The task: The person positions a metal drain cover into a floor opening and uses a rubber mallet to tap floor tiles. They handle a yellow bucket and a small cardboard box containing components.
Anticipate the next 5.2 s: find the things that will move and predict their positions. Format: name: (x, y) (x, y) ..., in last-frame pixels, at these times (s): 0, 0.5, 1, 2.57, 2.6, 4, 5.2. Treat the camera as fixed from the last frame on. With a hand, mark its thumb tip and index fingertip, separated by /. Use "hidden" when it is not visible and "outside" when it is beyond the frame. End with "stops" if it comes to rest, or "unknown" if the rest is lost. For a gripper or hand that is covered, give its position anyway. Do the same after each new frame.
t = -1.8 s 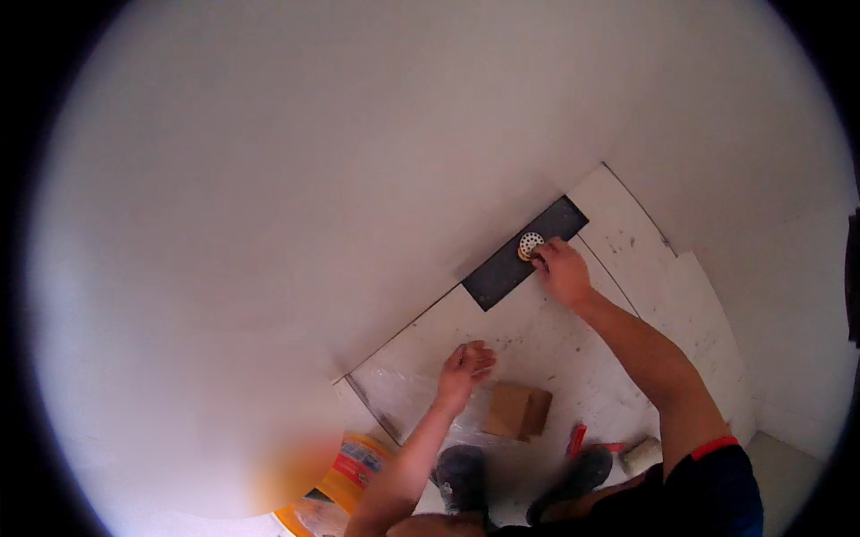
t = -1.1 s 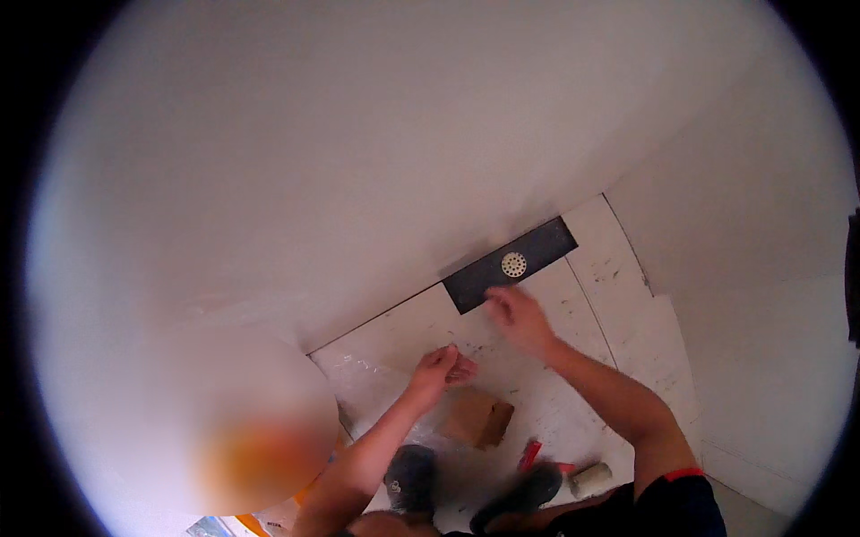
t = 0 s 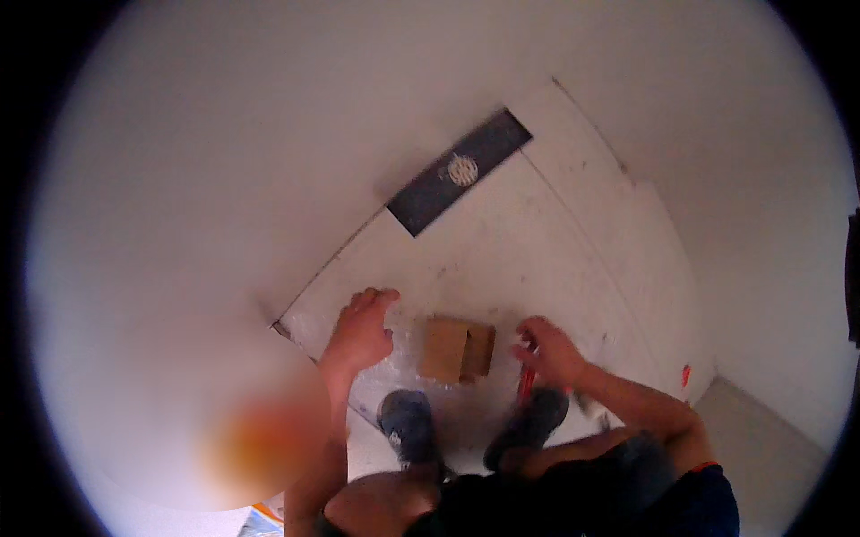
small cardboard box: (456, 350) (456, 350) (456, 350) (487, 364) (490, 362) (537, 410) outside
clear plastic bag: (396, 360) (397, 363) (372, 387) (472, 410) (474, 411) hidden outside
red tile wedge: (527, 380) (523, 378) (546, 388) (674, 377) (674, 377) (564, 457) outside
red tile wedge: (569, 388) (575, 385) hidden hidden hidden (574, 452) outside
red tile wedge: (685, 375) (685, 375) (685, 375) (679, 376) (678, 375) (577, 460) (267, 532)
red tile wedge: hidden (695, 409) (695, 409) (690, 374) (689, 374) outside outside
left hand: (381, 335)/(392, 301) (370, 349)/(379, 329) (329, 385)/(334, 373) (441, 383)/(477, 354) (445, 380)/(483, 355) (551, 426)/(514, 405) outside
right hand: (515, 356)/(522, 335) (522, 394)/(532, 373) (554, 392)/(556, 385) (670, 377)/(677, 375) (671, 375)/(677, 375) (547, 473)/(547, 452) (291, 534)/(294, 519)

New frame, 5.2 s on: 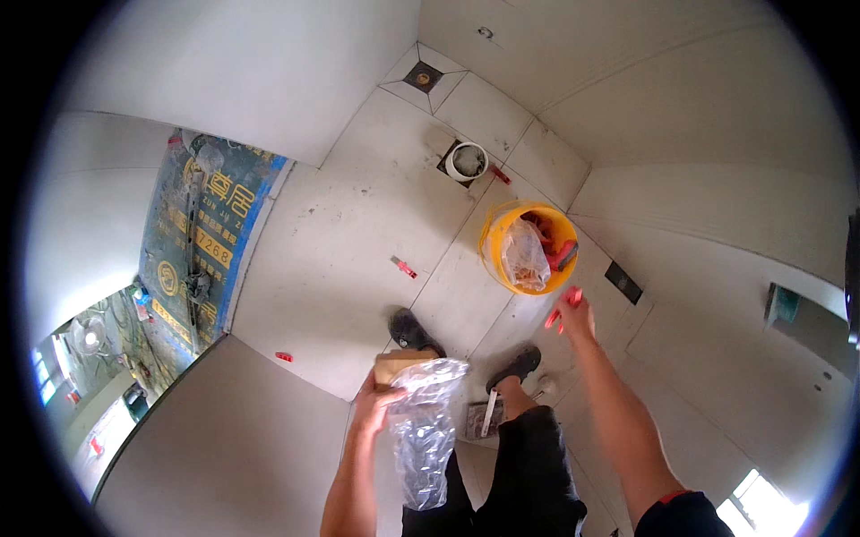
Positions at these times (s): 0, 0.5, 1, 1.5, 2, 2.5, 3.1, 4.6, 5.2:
small cardboard box: (402, 368) (454, 350) (525, 351) (523, 351) (542, 354) hidden hidden (497, 365) (472, 356)
clear plastic bag: (425, 432) (480, 389) (537, 368) (536, 372) hidden hidden hidden (523, 408) (492, 419)
red tile wedge: (500, 175) (500, 175) (505, 168) (535, 231) hidden hidden hidden hidden hidden
red tile wedge: (406, 268) (406, 268) (406, 268) (406, 268) (409, 265) (341, 319) (312, 365) (485, 309) (513, 310)
red tile wedge: (284, 356) (284, 356) (284, 356) (284, 356) (284, 356) (284, 356) (310, 365) (485, 309) (513, 310)
red tile wedge: hidden (357, 400) (357, 400) (357, 400) (357, 400) (357, 400) (357, 400) (490, 308) (514, 312)
left hand: (407, 394)/(396, 365) (461, 371)/(441, 350) (515, 369)/(510, 347) (519, 369)/(514, 350) (536, 366)/(532, 355) (474, 361)/(473, 349) (396, 371)/(395, 363) (508, 381)/(498, 347) (472, 383)/(462, 348)
right hand: (557, 303)/(561, 301) (530, 192)/(539, 181) (510, 173)/(512, 162) (551, 222)/(556, 211) (411, 266)/(417, 256) (351, 321)/(350, 313) (321, 367)/(317, 359) (498, 317)/(480, 305) (516, 318)/(507, 305)

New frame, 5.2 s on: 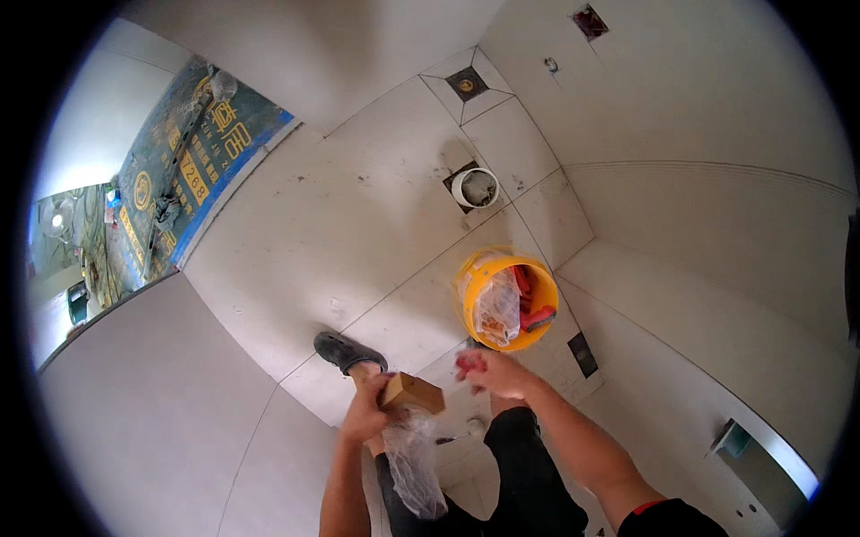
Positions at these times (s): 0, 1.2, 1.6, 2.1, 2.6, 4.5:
small cardboard box: (413, 395) (364, 403) (332, 467) (325, 465) (211, 385) outside
clear plastic bag: (414, 463) (397, 455) (364, 489) (307, 447) (242, 381) (244, 6)
yellow bucket: (508, 301) (505, 299) (495, 288) (303, 261) (166, 183) (159, 82)
left hand: (404, 421)/(405, 383) (361, 417)/(353, 404) (311, 478)/(318, 471) (243, 431)/(251, 425) (165, 347)/(174, 344) (122, 134)/(126, 138)
right hand: (469, 372)/(464, 354) (522, 328)/(520, 323) (522, 328)/(521, 324) (340, 293)/(347, 287) (184, 197)/(194, 192) (260, 34)/(263, 35)

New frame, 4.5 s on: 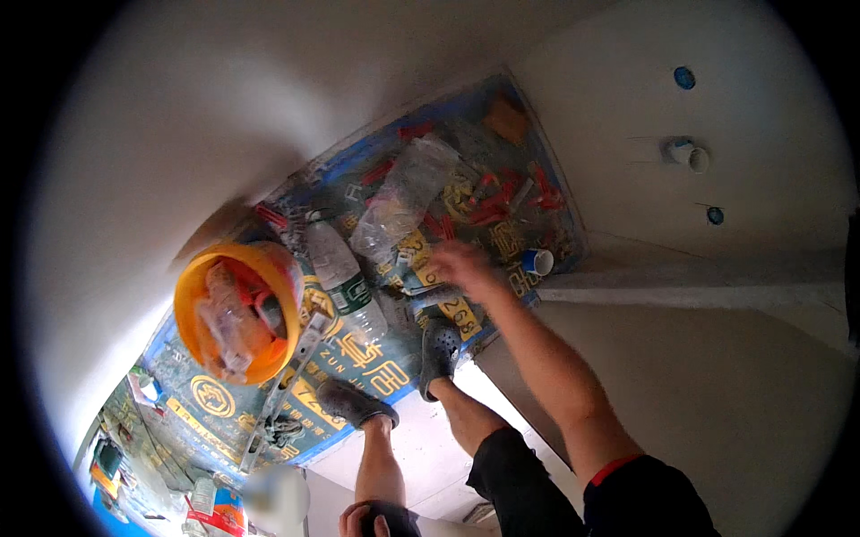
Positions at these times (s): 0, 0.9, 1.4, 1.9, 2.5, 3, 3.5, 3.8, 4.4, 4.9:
metal try square: hidden (558, 195) (512, 264) (132, 500) (251, 261) (197, 344) hidden hidden hidden hidden
left hand: (379, 517)/(369, 506) (400, 503)/(389, 493) (400, 514)/(392, 508) (407, 519)/(402, 516) (407, 513)/(407, 510) outside outside outside (519, 498)/(504, 486) (513, 514)/(504, 502)
right hand: (442, 271)/(439, 266) (596, 184)/(606, 179) (587, 231)/(598, 220) (297, 377)/(303, 368) (292, 198)/(305, 174) (405, 446)/(413, 424) unknown

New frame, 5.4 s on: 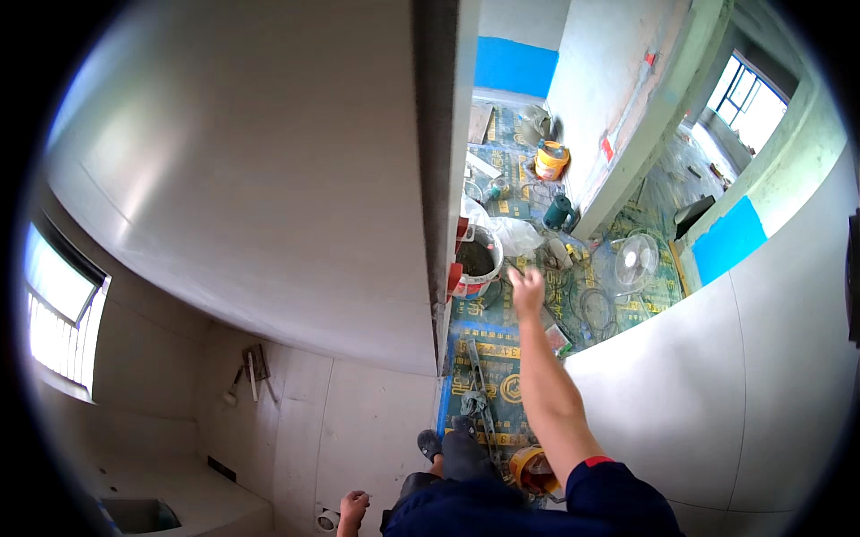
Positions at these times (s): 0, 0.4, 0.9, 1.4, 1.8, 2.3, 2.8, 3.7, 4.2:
white-headed rubber mallet: (230, 396) (230, 396) (230, 396) (230, 396) (230, 396) (230, 396) (230, 396) (245, 395) (246, 388)
left hand: (365, 498)/(364, 497) (376, 506)/(378, 507) (364, 476)/(365, 476) (303, 518)/(307, 517) (293, 498)/(297, 498) (228, 441)/(230, 446) (235, 415)/(237, 416) (227, 392)/(231, 391) (229, 390)/(233, 391)
right hand: (509, 274)/(518, 272) (515, 465)/(515, 461) (460, 405)/(465, 404) (308, 391)/(310, 393) (272, 377)/(274, 378) (219, 384)/(224, 384) (239, 392)/(240, 389) (252, 392)/(256, 389) (258, 381)/(258, 379)

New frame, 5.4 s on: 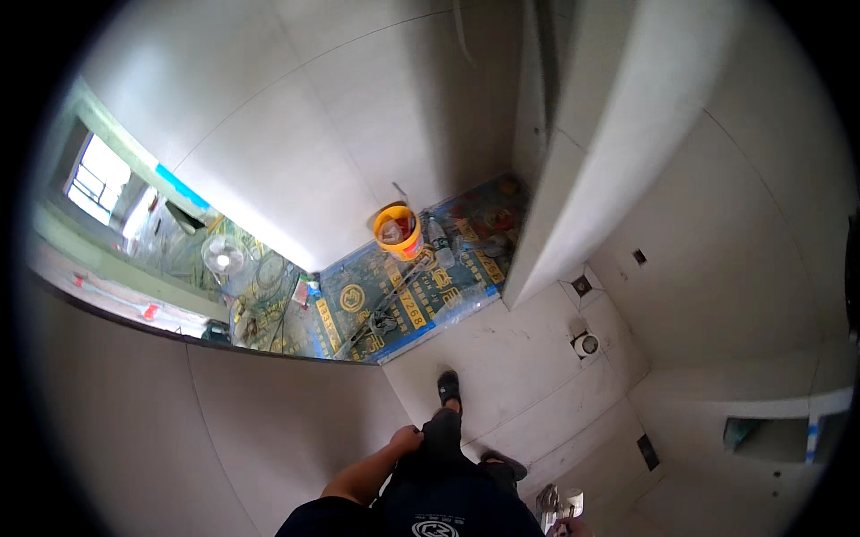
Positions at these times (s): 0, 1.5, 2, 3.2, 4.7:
white-headed rubber mallet: (548, 502) (472, 259) (455, 231) (227, 327) (307, 450)
flat trowel with white handle: (566, 510) (494, 271) (474, 237) (251, 321) (318, 436)
left hand: (422, 436)/(418, 436) (366, 318)/(368, 327) (340, 312)/(345, 320) (298, 337)/(307, 341) (297, 427)/(300, 426)
right hand: (565, 518)/(559, 522) (494, 262)/(496, 267) (470, 231)/(475, 235) (243, 305)/(244, 302) (228, 301)/(231, 299)

